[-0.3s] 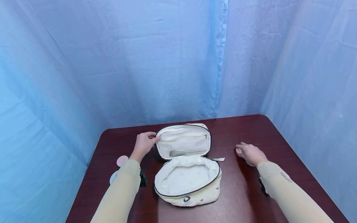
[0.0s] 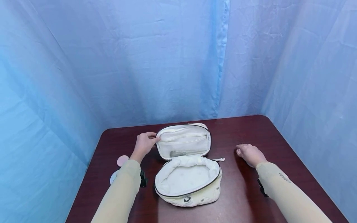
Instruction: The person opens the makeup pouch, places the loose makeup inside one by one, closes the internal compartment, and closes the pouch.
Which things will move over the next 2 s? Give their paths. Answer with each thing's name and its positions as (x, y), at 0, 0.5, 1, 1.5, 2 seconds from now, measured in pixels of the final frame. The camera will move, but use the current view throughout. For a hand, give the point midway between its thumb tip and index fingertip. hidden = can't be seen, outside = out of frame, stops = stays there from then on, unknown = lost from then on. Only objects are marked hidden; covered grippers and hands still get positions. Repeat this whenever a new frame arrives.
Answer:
round pink compact: (240, 151) (236, 151) (223, 150) (213, 153) (204, 156)
right hand: (237, 149) (233, 148) (222, 151) (215, 154) (205, 157)

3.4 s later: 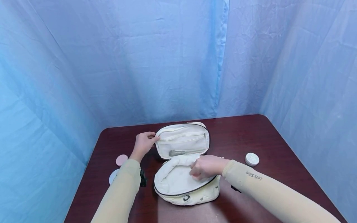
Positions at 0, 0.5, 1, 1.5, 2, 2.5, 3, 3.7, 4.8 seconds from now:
round pink compact: (197, 175) (200, 171) (203, 169) stops
right hand: (199, 174) (203, 170) (206, 171) (204, 170) (213, 161) (230, 159) (244, 165) (249, 165) (249, 160)

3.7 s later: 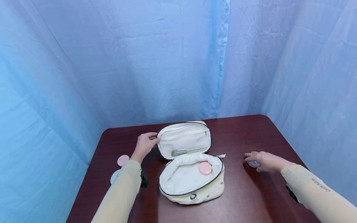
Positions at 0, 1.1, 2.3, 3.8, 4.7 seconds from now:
small white patterned powder jar: (253, 162) (253, 161) (253, 162) (233, 157) (213, 158)
right hand: (251, 166) (251, 160) (250, 163) (231, 159) (212, 162)

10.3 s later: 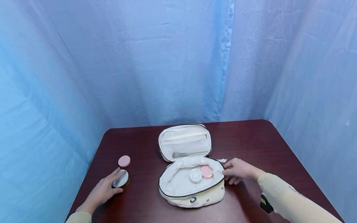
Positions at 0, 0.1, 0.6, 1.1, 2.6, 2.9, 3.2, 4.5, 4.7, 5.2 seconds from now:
round iridescent silver compact: (120, 178) (120, 178) (121, 178) (121, 178) (133, 170) (142, 167) (151, 166) (180, 172) (181, 174) (183, 178)
left hand: (126, 180) (126, 180) (127, 181) (127, 180) (139, 173) (148, 171) (155, 170) (184, 176) (185, 178) (185, 183)

